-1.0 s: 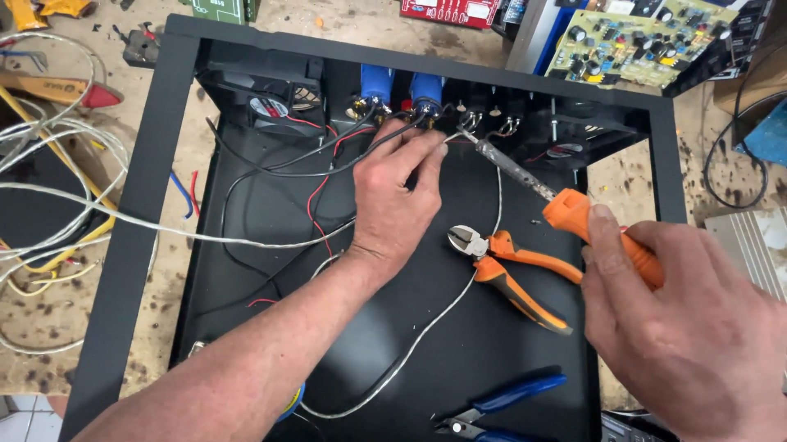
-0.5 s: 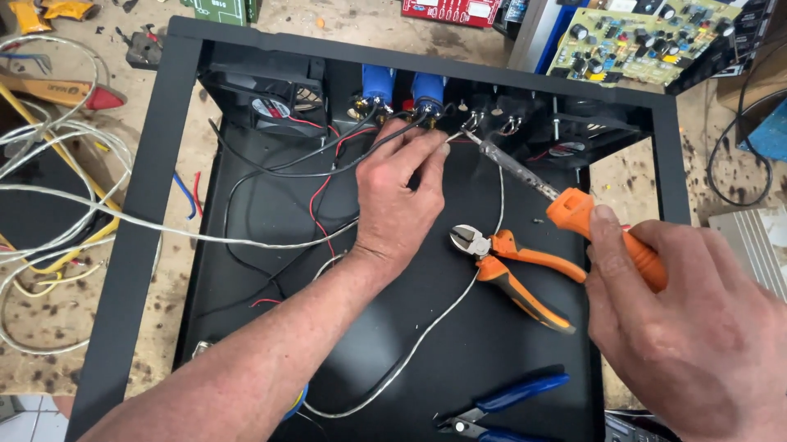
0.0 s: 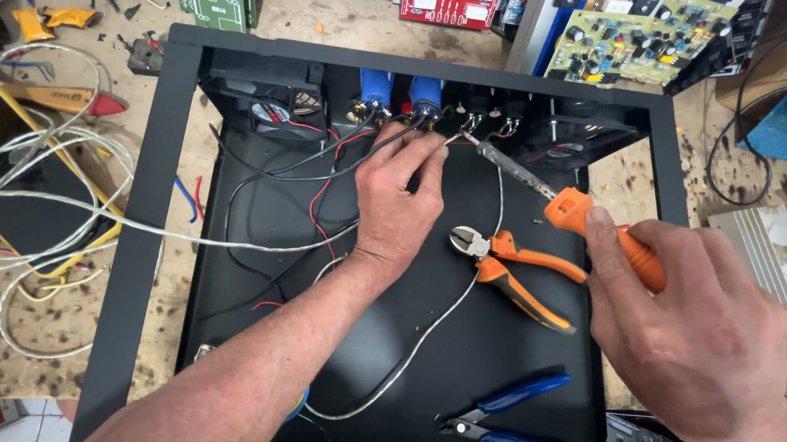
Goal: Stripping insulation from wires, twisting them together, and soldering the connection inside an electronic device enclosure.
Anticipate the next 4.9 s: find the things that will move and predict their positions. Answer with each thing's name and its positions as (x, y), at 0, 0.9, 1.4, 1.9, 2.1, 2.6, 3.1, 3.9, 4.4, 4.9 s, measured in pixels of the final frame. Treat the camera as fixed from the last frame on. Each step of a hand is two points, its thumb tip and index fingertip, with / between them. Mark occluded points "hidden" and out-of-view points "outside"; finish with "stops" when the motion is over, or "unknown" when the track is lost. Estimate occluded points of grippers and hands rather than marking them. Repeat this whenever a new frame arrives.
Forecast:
orange-handled soldering iron: (567, 209) (568, 210) (570, 210) (570, 214) (575, 212) (617, 197) (569, 214) (569, 213) (572, 213) (593, 205)
right hand: (608, 256)/(588, 208) (604, 264)/(591, 212) (608, 259)/(592, 210) (614, 256)/(593, 213) (612, 250)/(607, 213) (644, 239)/(664, 205) (607, 255)/(600, 214) (609, 257)/(597, 220) (615, 253)/(600, 216) (627, 250)/(633, 208)

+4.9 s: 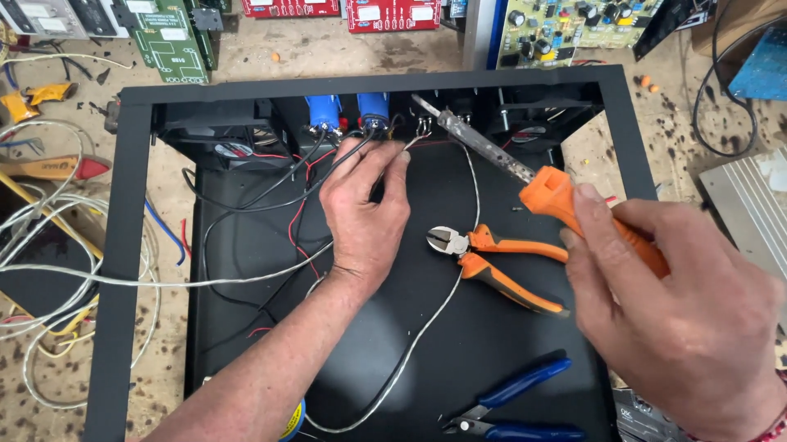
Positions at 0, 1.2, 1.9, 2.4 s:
orange-handled soldering iron: (545, 190) (579, 178) (599, 173) (603, 178)
left hand: (398, 151)/(409, 151) (403, 152)/(414, 147) (412, 153)/(417, 148) (421, 153)/(426, 151)
right hand: (587, 230)/(580, 187) (609, 220)/(626, 179) (639, 214)/(649, 177) (644, 215)/(651, 181)

